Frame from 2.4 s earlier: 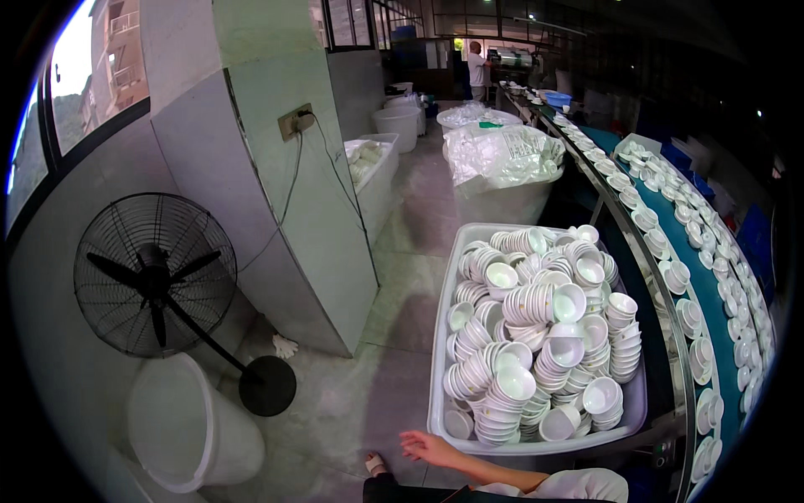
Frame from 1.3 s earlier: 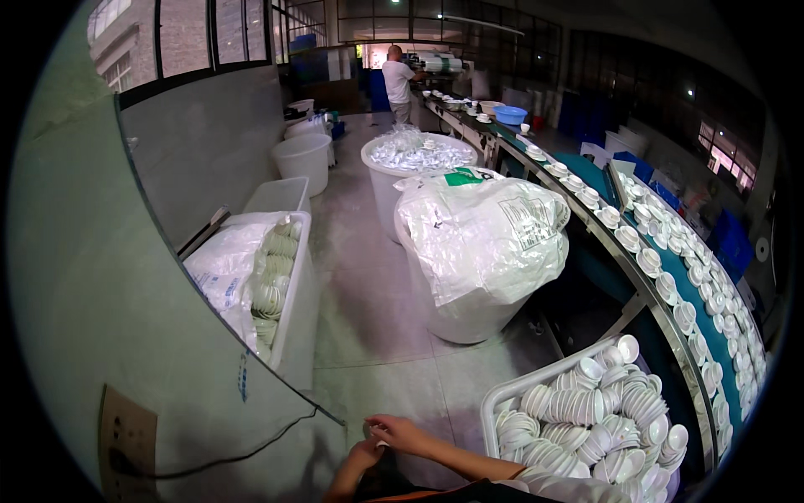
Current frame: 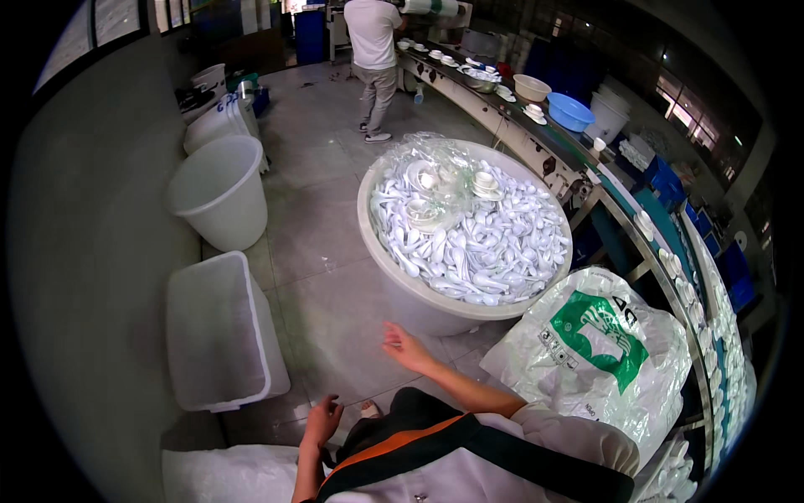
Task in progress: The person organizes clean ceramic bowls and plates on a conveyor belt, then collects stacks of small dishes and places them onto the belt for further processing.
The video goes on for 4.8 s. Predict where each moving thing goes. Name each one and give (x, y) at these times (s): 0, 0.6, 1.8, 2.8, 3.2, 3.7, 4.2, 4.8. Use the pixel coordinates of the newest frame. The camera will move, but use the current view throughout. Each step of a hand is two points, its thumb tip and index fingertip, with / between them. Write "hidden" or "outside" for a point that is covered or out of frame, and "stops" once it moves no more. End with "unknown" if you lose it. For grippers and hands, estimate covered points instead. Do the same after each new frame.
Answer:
large clear plastic sheet: (425, 170) (427, 172) (424, 176) (334, 191) stops
clear plastic wrap sleeve: (430, 201) (430, 201) (430, 201) (446, 195) (437, 202) (436, 188) (432, 195) (436, 189)
left hand: (343, 408)/(337, 398) (294, 260)/(296, 255) (373, 154)/(380, 166) (471, 152)/(467, 153) (451, 157)/(457, 159) (459, 150)/(455, 151) (449, 155)/(455, 157) (458, 150)/(457, 151)
right hand: (384, 344)/(388, 321) (451, 177)/(474, 175) (523, 198)/(545, 210) (429, 152)/(443, 156) (447, 168)/(448, 170) (450, 152)/(452, 158) (448, 164)/(448, 163) (451, 144)/(454, 153)

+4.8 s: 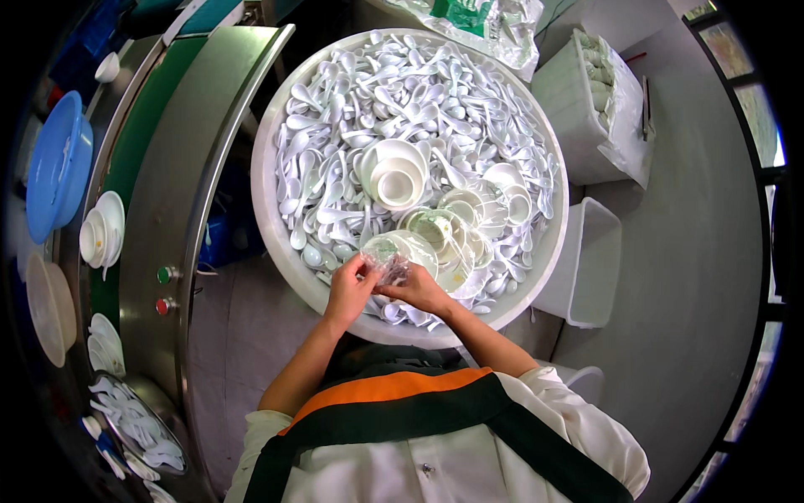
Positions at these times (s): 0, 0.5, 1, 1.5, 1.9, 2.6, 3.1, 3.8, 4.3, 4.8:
clear plastic wrap sleeve: (412, 254) (496, 245) (552, 254) (613, 241) (553, 228) (548, 236) (668, 173) (641, 142) (654, 147) (606, 243)
left hand: (378, 268)/(374, 270) (482, 244)/(456, 259) (529, 238)/(514, 253) (542, 195)/(536, 187) (514, 150)/(514, 165) (515, 190)/(506, 220) (648, 55)/(594, 70) (557, 170)/(538, 141) (693, 27)/(693, 38) (437, 212)/(428, 191)
right hand: (380, 290)/(382, 273) (423, 282)/(433, 262) (510, 204)/(526, 205) (608, 141)/(592, 166) (519, 188)/(513, 182) (538, 166)/(537, 177) (672, 66)/(664, 65) (712, 174)/(722, 157) (536, 118)/(525, 99) (606, 315)/(619, 314)

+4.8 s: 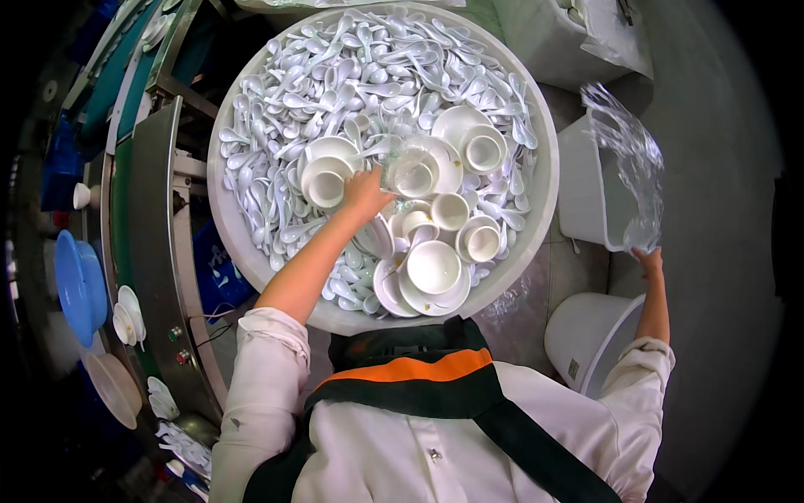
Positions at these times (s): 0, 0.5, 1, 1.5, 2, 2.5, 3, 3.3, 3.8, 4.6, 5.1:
clear plastic wrap sleeve: (624, 163) (621, 251) (593, 364) hidden hidden hidden hidden hidden hidden hidden hidden
white ceramic plate: (435, 282) (437, 285) (426, 287) (406, 304) (312, 354) (143, 287) (121, 230) (125, 226) (127, 235) stops
small white bowl: (433, 267) (442, 269) (443, 265) (435, 308) (296, 361) (149, 302) (117, 244) (121, 239) (121, 231) stops
white plate with yellow motif: (394, 288) (394, 288) (394, 288) (411, 279) (424, 271) (455, 255) (139, 141) (130, 157) stops
white plate with yellow motif: (330, 167) (330, 167) (330, 167) (330, 167) (330, 167) (330, 167) (330, 167) (330, 167) (330, 167) (355, 180) (356, 173)
small white bowl with nested cup: (327, 184) (327, 184) (327, 184) (327, 184) (327, 184) (327, 184) (327, 184) (327, 184) (327, 184) (365, 200) (366, 167)
left hand: (398, 188)/(384, 169) outside (416, 275)/(411, 263) (382, 299)/(388, 297) (302, 341)/(301, 329) (144, 277)/(152, 260) (119, 238)/(127, 228) (121, 237)/(130, 229) (113, 253)/(119, 250) (340, 180)/(343, 179) (339, 180)/(342, 181)
right hand: (646, 249)/(662, 245) (454, 285)/(471, 277) (448, 282)/(447, 273) (455, 304)/(444, 281) (444, 281)/(458, 281) (479, 243)/(487, 241) (157, 115)/(161, 109) (141, 134)/(142, 134) (285, 129)/(285, 113) (369, 176)/(367, 157) (374, 158)/(371, 154)

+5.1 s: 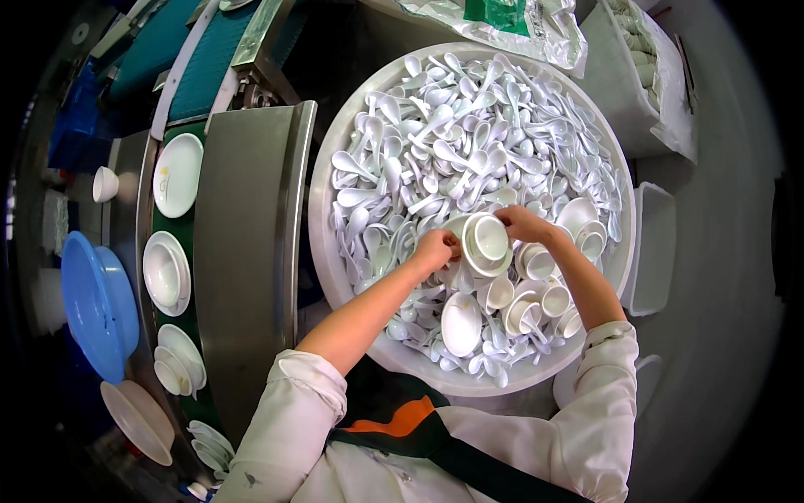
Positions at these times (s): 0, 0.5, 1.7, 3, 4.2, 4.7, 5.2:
white plate with yellow motif: (475, 244) (375, 102) (205, 47) stops
small white bowl with nested cup: (487, 240) (412, 66) (201, 40) stops
small white bowl with nested cup: (539, 263) (539, 263) (539, 263) (534, 269) (160, 172) stops
small white cup: (592, 245) (592, 245) (592, 245) hidden (576, 236) (582, 217) (160, 234)
white ceramic spoon: hidden (344, 256) (235, 310) hidden hidden hidden hidden
left hand: (460, 250)/(460, 249) (354, 254)/(358, 250) (215, 292)/(221, 293) (525, 254)/(523, 252) (172, 243)/(167, 219) (379, 401)/(365, 385) (329, 461)/(319, 451)
right hand: (497, 233)/(490, 225) (433, 66)/(424, 66) (203, 237)/(202, 198) (565, 249)/(564, 244) (574, 217)/(579, 216) (593, 216)/(592, 208) (174, 222)/(170, 202)

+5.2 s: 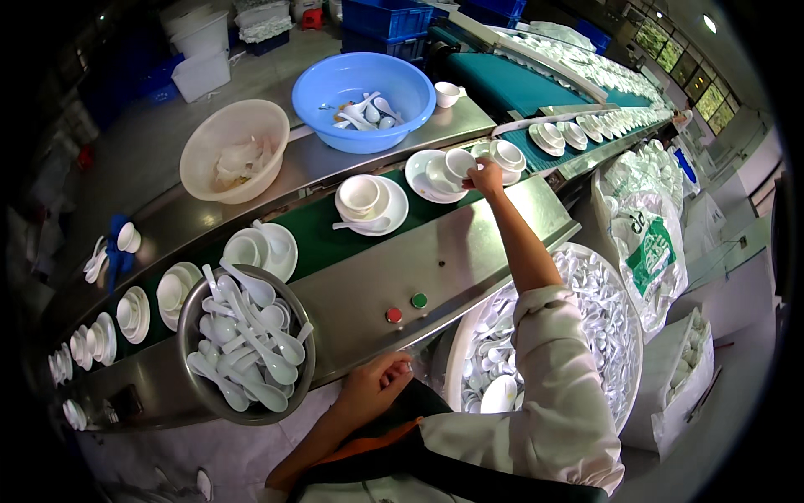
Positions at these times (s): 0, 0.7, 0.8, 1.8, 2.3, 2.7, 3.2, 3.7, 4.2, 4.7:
small white cup: (460, 163) (437, 157) stops
steel bowl of white spoons: (246, 345) (253, 338) (253, 343) (323, 334) (353, 298) (366, 298) (359, 307) (436, 280) (470, 271) (475, 261)
white ceramic spoon: hidden hidden hidden hidden hidden (382, 280) (487, 164) (481, 158) (485, 168) (485, 168)
left hand: (407, 378)/(408, 365) (234, 383)/(225, 365) (239, 386)/(227, 362) (270, 378)/(275, 363) (314, 337)/(319, 322) (318, 329)/(324, 317) (304, 348)/(306, 335) (381, 311)/(387, 304) (417, 294)/(417, 293) (417, 282)/(414, 283)
right hand: (474, 174)/(476, 164) (290, 354)/(232, 318) (291, 357)/(239, 330) (470, 179)/(474, 170) (415, 212)/(392, 182) (393, 275)/(375, 265) (483, 180)/(487, 179) (479, 165)/(484, 161) (490, 235)/(489, 222) (549, 155)/(546, 153)

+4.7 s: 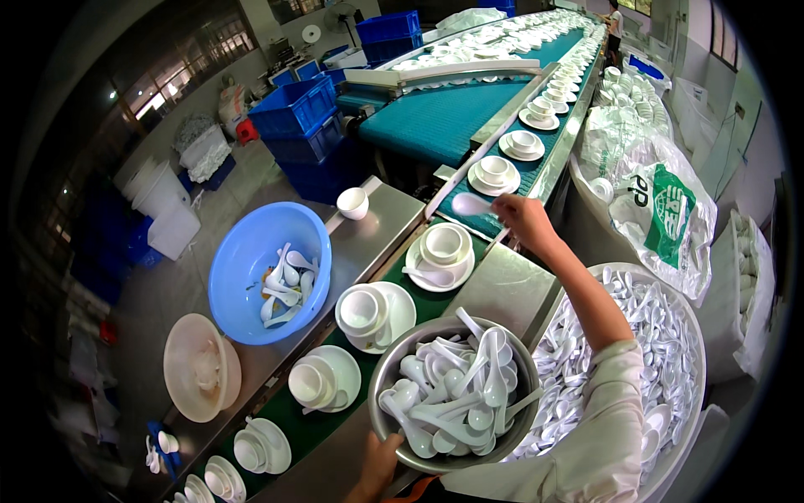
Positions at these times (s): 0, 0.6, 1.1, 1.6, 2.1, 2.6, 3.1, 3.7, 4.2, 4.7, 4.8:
white plate with yellow motif: (494, 179) (496, 178) (500, 172) (507, 159) (513, 158) (513, 158) (513, 158) (513, 158) hidden hidden hidden
small white bowl with nested cup: (494, 169) (500, 163) (502, 158) (511, 145) (515, 146) (515, 146) (515, 146) (515, 146) hidden hidden hidden
steel bowl of white spoons: (454, 394) (451, 387) (439, 379) (427, 393) (431, 384) (438, 381) stops
white ceramic spoon: (474, 204) (494, 187) hidden hidden hidden hidden hidden hidden hidden hidden hidden
left hand: (399, 436)/(399, 434) (396, 441)/(390, 422) (389, 442)/(377, 422) (377, 453)/(363, 433) (364, 430)/(364, 419) outside/(425, 488) outside (524, 472)/(522, 460) (546, 459)/(546, 447) (512, 464)/(507, 454) (534, 460)/(534, 451)
right hand: (501, 219)/(497, 218) (505, 189)/(513, 186) (489, 194)/(490, 196) (498, 179)/(499, 182) (551, 340)/(550, 324) (589, 492)/(598, 485) (604, 465)/(609, 454) (645, 444)/(668, 421) (650, 431)/(658, 423) (648, 433)/(651, 429) (648, 431)/(651, 428)

